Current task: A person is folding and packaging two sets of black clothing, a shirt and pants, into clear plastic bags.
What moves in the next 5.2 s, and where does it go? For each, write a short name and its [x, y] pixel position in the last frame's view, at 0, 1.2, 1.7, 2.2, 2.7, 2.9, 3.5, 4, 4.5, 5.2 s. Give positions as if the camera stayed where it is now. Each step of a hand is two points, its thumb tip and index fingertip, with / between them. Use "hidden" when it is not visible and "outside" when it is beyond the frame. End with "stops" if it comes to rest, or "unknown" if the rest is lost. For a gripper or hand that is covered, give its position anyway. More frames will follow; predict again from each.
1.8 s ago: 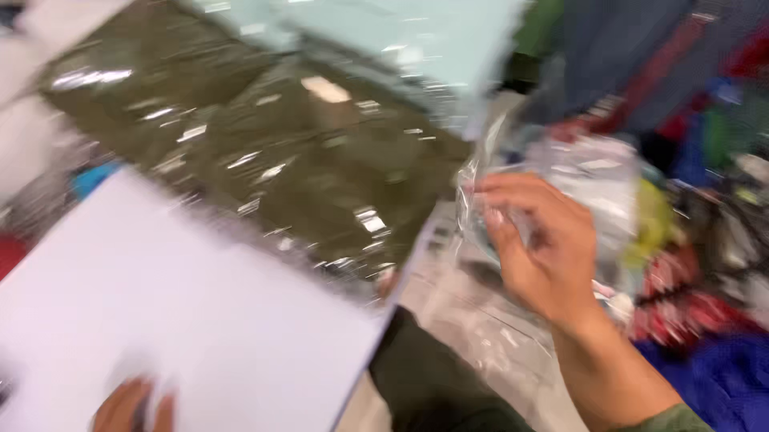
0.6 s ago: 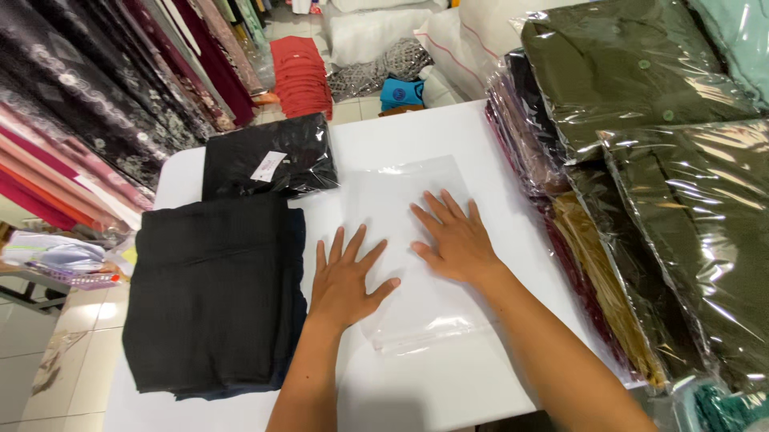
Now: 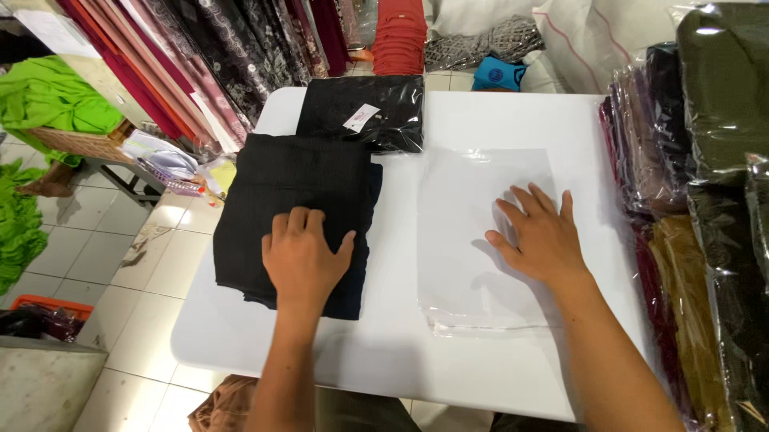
folded black garment with tag: [294, 216] [295, 229] [311, 238] [371, 251] [399, 262] [450, 247] [492, 264] [495, 259] [535, 257] [481, 246]
left hand: [353, 242]/[325, 222] [244, 200]/[234, 206] [269, 210]/[254, 229] [311, 219]/[303, 241] [325, 221]/[326, 226] [389, 189]/[374, 192] [419, 212]/[418, 237] [288, 190]/[326, 182] [292, 192]/[338, 184] [422, 238]/[403, 241]
right hand: [491, 239]/[500, 209] [327, 190]/[347, 193] [348, 195]/[368, 183] [400, 235]/[411, 194] [435, 245]/[449, 194] [487, 227]/[509, 175] [468, 241]/[478, 219] [437, 239]/[447, 237] [504, 209]/[528, 200] [528, 218]/[531, 225]

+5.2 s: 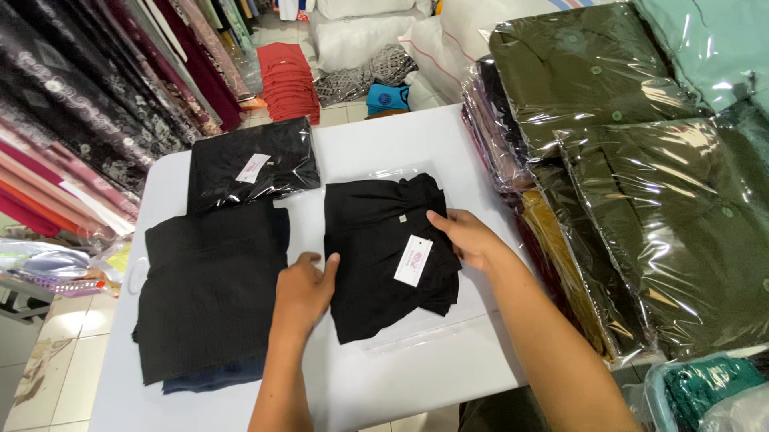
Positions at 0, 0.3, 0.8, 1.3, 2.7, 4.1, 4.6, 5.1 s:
clear plastic bag: [402, 258] [402, 258] [402, 258] [402, 258] [376, 222] [389, 204] [387, 194] [372, 200]
folded black garment with tag: [390, 254] [390, 249] [408, 250] [414, 235] [482, 285] [499, 286] [454, 290] [463, 291]
left hand: [339, 262]/[324, 271] [342, 261]/[332, 270] [358, 252]/[343, 262] [392, 225]/[404, 229] [376, 291]/[384, 292] [395, 272]/[402, 256] [390, 277]/[392, 249] [372, 251]/[349, 234]
right hand: [424, 219]/[432, 224] [422, 240]/[424, 203] [440, 230]/[461, 225] [403, 236]/[423, 220] [493, 294]/[506, 252] [511, 322]/[518, 263] [501, 329]/[452, 280] [508, 316]/[459, 280]

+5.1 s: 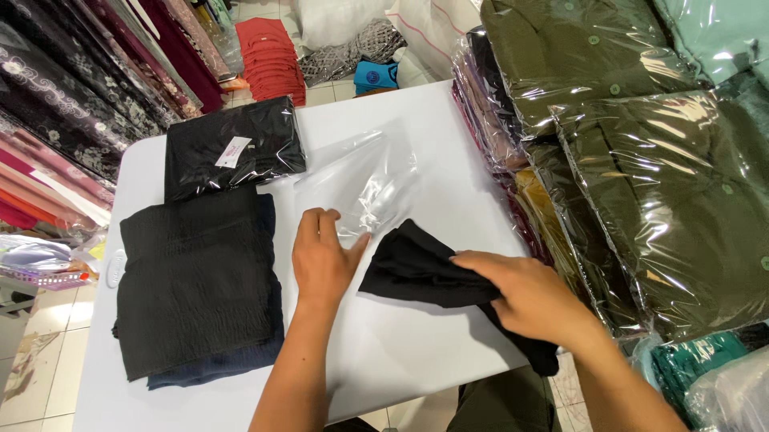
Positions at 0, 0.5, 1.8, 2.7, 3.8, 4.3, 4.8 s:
clear plastic bag: [361, 186] [359, 174] [360, 164] [350, 170] [370, 171] [365, 164] [381, 160]
folded black garment with tag: [457, 278] [482, 266] [435, 265] [425, 255] [407, 229] [393, 210] [408, 222]
left hand: [362, 239]/[337, 222] [382, 249]/[377, 236] [362, 254]/[389, 217] [381, 271]/[413, 230] [408, 288]/[466, 262] [427, 285]/[487, 262] [391, 252]/[390, 249]
right hand: [503, 303]/[452, 267] [515, 292]/[494, 238] [446, 266]/[423, 229] [438, 267]/[418, 226] [433, 252]/[431, 205] [428, 239]/[429, 197] [430, 232]/[447, 184]

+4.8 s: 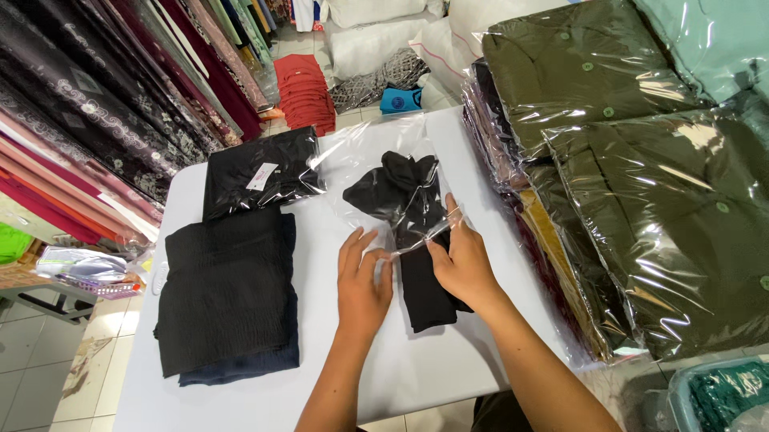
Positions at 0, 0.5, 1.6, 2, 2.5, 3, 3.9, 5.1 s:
clear plastic bag: [384, 180] [389, 197] [365, 195] [376, 212] [396, 217] [389, 206] [375, 219] [384, 188]
folded black garment with tag: [411, 238] [420, 250] [395, 243] [398, 258] [413, 256] [411, 255] [387, 253] [391, 220]
left hand: [393, 265]/[391, 262] [374, 263]/[371, 266] [354, 262]/[355, 264] [354, 256]/[329, 251] [369, 254]/[345, 246] [368, 257]/[342, 251] [353, 302]/[345, 259] [351, 249]/[341, 233]
right hand: [432, 247]/[447, 202] [424, 249]/[433, 215] [394, 250]/[409, 198] [432, 246]/[430, 215] [412, 256]/[401, 233] [381, 230]/[395, 193] [439, 267]/[439, 240] [439, 242]/[451, 214]

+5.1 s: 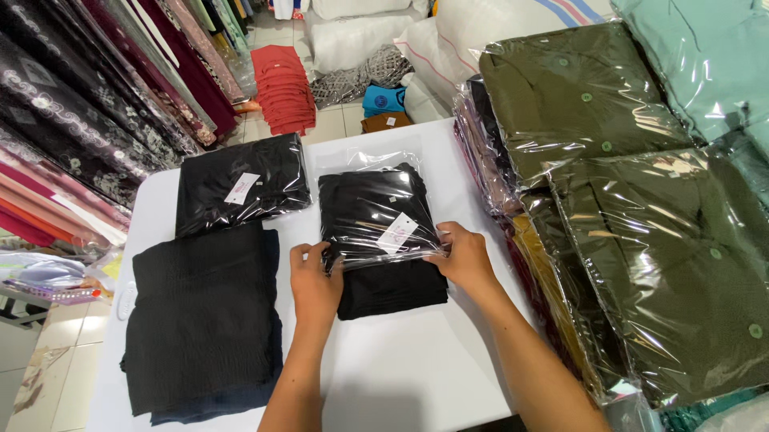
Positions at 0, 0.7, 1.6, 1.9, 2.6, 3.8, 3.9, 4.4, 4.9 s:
folded black garment with tag: [381, 240] [378, 240] [375, 217] [377, 217] [380, 220] [385, 209] stops
left hand: [340, 270]/[329, 253] [346, 294]/[324, 265] [340, 280]/[331, 257] [342, 276]/[350, 265] [366, 273]/[365, 266] [354, 281]/[355, 293] [353, 282]/[357, 290] [347, 280]/[348, 289] [347, 280]/[349, 291]
right hand: [430, 263]/[442, 234] [426, 276]/[440, 252] [430, 252]/[447, 253] [447, 245]/[438, 231] [381, 250]/[374, 220] [355, 261]/[339, 227] [346, 260]/[330, 226] [374, 237]/[398, 198] [393, 253]/[405, 213]

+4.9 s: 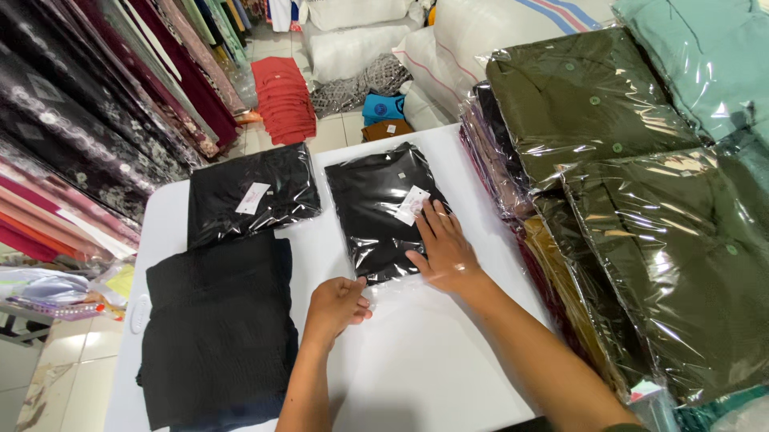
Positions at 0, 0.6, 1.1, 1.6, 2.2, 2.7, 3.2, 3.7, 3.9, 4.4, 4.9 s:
clear plastic bag: [390, 218] [396, 219] [396, 210] [378, 223] [406, 256] [405, 245] [405, 244] [400, 227] stops
folded black garment with tag: [390, 215] [395, 216] [396, 207] [378, 211] [406, 249] [405, 240] [405, 237] [399, 220] stops
left hand: [364, 286]/[365, 298] [310, 265]/[318, 271] [276, 256]/[296, 259] [304, 246]/[341, 247] [367, 285]/[361, 293] [364, 303]/[361, 303] [370, 299]/[362, 306] [361, 309]/[362, 306] [358, 315]/[361, 311] [360, 308]/[363, 305] [358, 308]/[362, 306]
right hand: [407, 258]/[417, 218] [368, 243]/[380, 238] [358, 216]/[359, 225] [425, 194]/[417, 177] [449, 247]/[459, 231] [338, 232]/[336, 205] [369, 251]/[375, 215] [389, 251]/[395, 218] [372, 303]/[370, 304] [368, 314]/[372, 321] [374, 323]/[382, 324]

